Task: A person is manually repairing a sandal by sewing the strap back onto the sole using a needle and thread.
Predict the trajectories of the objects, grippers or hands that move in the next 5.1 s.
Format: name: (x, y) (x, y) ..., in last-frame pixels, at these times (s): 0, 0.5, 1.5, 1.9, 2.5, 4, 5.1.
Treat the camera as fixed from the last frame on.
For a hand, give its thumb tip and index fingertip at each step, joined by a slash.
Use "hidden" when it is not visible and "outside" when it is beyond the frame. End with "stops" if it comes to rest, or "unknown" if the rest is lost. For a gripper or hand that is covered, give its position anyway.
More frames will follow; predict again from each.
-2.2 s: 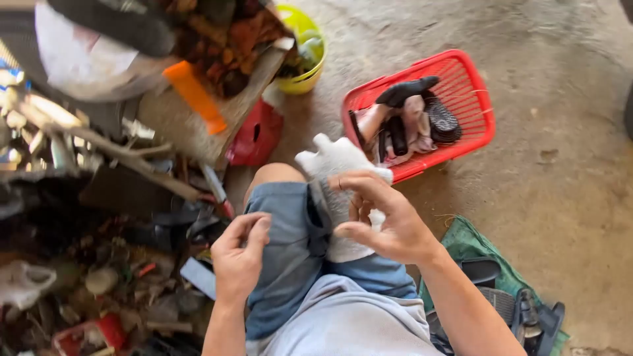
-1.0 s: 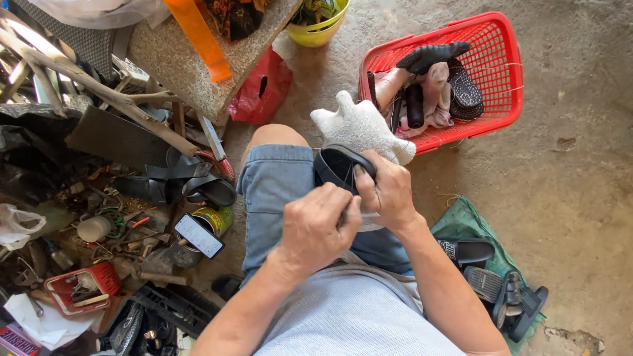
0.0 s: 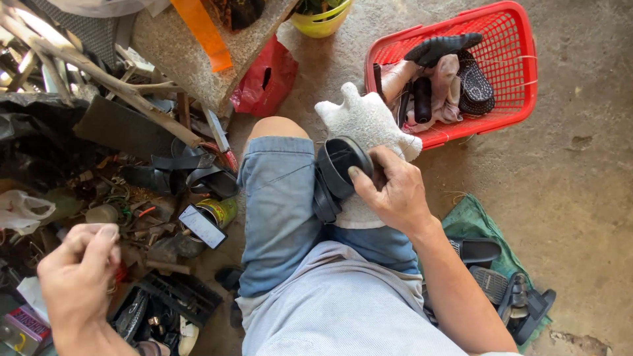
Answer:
black strap sandal: (340, 175) (336, 178) (346, 175) (349, 177) (349, 171) (353, 166) (339, 165)
wooden-handled sewing awl: hidden (312, 204) (351, 214) (367, 218) (356, 180) (359, 172) hidden
thin dark thread: (334, 160) (347, 169) (370, 175) (407, 163) (360, 169) hidden (395, 154)
left hand: (108, 232)/(111, 258) (334, 188)/(318, 154) (354, 196)/(367, 187) (355, 196)/(372, 174) (349, 197)/(364, 175) (343, 195)/(363, 166) (326, 176)/(335, 164)
right hand: (356, 174)/(364, 170) (457, 124)/(449, 151) (369, 196)/(391, 176) (372, 194)/(403, 210) (390, 166)/(388, 184) (374, 179)/(382, 179) (459, 141)/(472, 119)

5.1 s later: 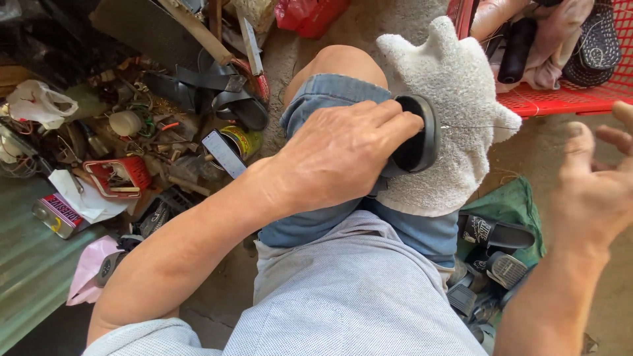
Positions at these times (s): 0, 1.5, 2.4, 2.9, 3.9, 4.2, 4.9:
black strap sandal: (412, 135) (403, 144) (463, 139) (421, 157) (435, 142) (428, 139) (418, 153)
wooden-handled sewing awl: hidden hidden hidden (371, 154) (415, 154) hidden hidden
thin dark thread: (475, 127) hidden (492, 166) (416, 142) (439, 148) (446, 149) (411, 146)
left hand: (389, 145)/(408, 132) (397, 133)/(403, 126) (314, 151)/(295, 160) (399, 154)/(359, 177) (432, 140)/(422, 126) (429, 191)/(428, 190) (315, 142)/(318, 112)
right hand: (577, 132)/(617, 105) (437, 159)/(444, 109) (486, 165)/(486, 136) (511, 130)/(496, 140) (442, 169)/(469, 169) (450, 167)/(473, 166) (540, 150)/(550, 168)

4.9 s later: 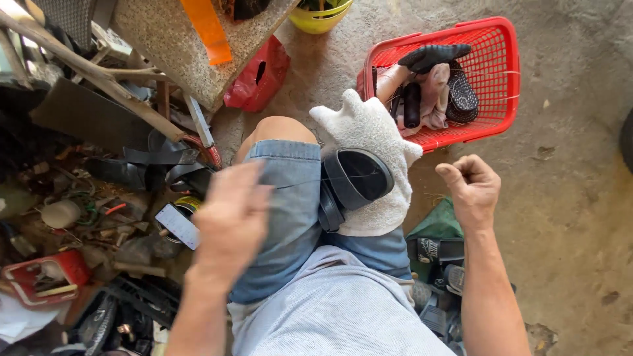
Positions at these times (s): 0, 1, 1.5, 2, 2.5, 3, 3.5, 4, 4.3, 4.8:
black strap sandal: (352, 182) (355, 174) (358, 176) (364, 176) (356, 169) (357, 166) (366, 160) (368, 183) (365, 178) (367, 178)
wooden-handled sewing awl: hidden hidden hidden (341, 176) (368, 184) (370, 180) (362, 174) (336, 194) (337, 188) (348, 197)
thin dark thread: (346, 177) hidden hidden (372, 167) (352, 165) (355, 163) hidden hidden hidden hidden
left hand: (268, 186)/(267, 162) (370, 199)/(385, 189) (371, 201)/(387, 186) (337, 184)/(349, 166) (357, 198)/(380, 177) (357, 195)/(384, 173) (360, 189)/(383, 155) (289, 168)/(302, 149) (208, 151)/(197, 132) (191, 230)/(163, 192)
right hand: (438, 165)/(449, 177) (388, 188)/(381, 167) (383, 196)/(391, 172) (391, 180)/(396, 188) (391, 173)/(389, 180) (389, 174)/(389, 180) (383, 182)/(389, 172) (385, 190)/(394, 177) (385, 185)/(392, 178) (389, 186)/(397, 183)

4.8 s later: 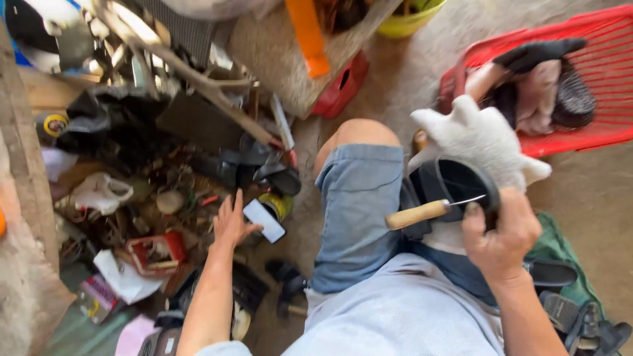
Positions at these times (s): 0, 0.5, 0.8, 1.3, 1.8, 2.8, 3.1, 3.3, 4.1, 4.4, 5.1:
wooden-handled sewing awl: (425, 212) (438, 219) (438, 222) (442, 224) (438, 226) stops
left hand: (260, 228)/(239, 192) (261, 226)/(246, 194) (252, 217)/(249, 205) (245, 216)/(248, 202) (244, 219)/(247, 203) (247, 212)/(246, 208) (256, 216)/(246, 204) (252, 209)/(246, 205) (250, 210)/(246, 206) (251, 213)/(245, 204) (248, 208)/(246, 205)

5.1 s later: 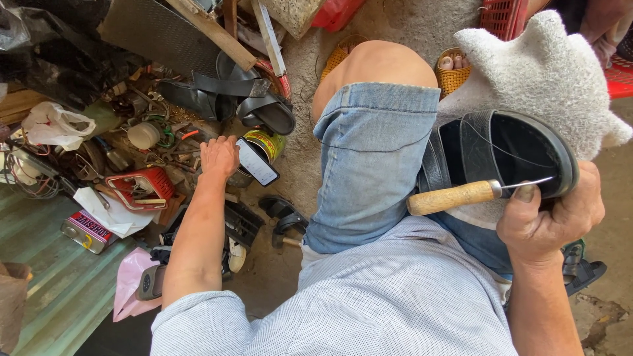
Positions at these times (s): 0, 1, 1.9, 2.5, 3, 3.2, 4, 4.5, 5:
black strap sandal: (496, 154) (494, 155) (498, 154) (502, 150) (500, 143) (497, 143) (496, 167) (497, 168) (491, 144)
wooden-handled sewing awl: (465, 195) (464, 194) (469, 194) (468, 186) (442, 164) (467, 175) (489, 168) (500, 167) (506, 127)
thin dark thread: (506, 153) (506, 154) (509, 153) (513, 147) (500, 135) (509, 140) (545, 161) (538, 151) (540, 129)
left hand: (235, 147)/(233, 144) (242, 152)/(232, 144) (236, 148)/(234, 144) (238, 119)/(232, 104) (420, 150)/(421, 118) (450, 204)/(456, 162) (444, 174)/(486, 156) (471, 170)/(501, 158) (464, 137)/(497, 123)
right hand: (528, 175)/(537, 172) (527, 175)/(538, 171) (532, 176)/(542, 171) (534, 173)/(545, 169) (512, 168)/(537, 159) (498, 168)/(534, 156) (554, 188)/(565, 173) (541, 168)/(554, 146) (541, 152)/(551, 108)

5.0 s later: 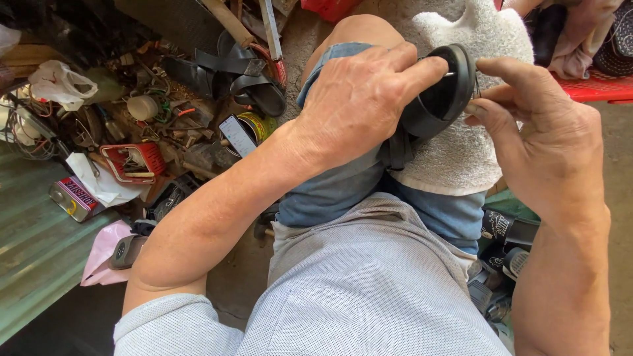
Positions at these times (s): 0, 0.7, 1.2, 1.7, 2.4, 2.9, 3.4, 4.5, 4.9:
black strap sandal: (435, 97) (416, 122) (418, 113) (414, 105) (446, 106) (457, 94) (431, 108) (427, 118) (433, 113)
wooden-handled sewing awl: (443, 75) (357, 105) (362, 109) (372, 101) (428, 85) (454, 108) (412, 106) (417, 94) (419, 89)
thin dark thread: (478, 87) (443, 93) (421, 97) (414, 89) (356, 106) (324, 115) (450, 95) hidden hidden
left hand: (411, 87)/(434, 69) (402, 115)/(333, 123) (395, 108)/(336, 124) (393, 104)/(390, 90) (436, 73)/(429, 64) (447, 87)/(452, 79) (431, 125)/(439, 126) (416, 91)/(391, 111) (441, 91)/(448, 88)
right hand: (481, 110)/(484, 65) (465, 110)/(458, 80) (531, 97)/(507, 86) (581, 148)/(556, 170) (465, 111)/(462, 129) (464, 109)/(466, 127) (460, 109)/(461, 125) (454, 118)/(459, 130) (457, 116)/(466, 130)

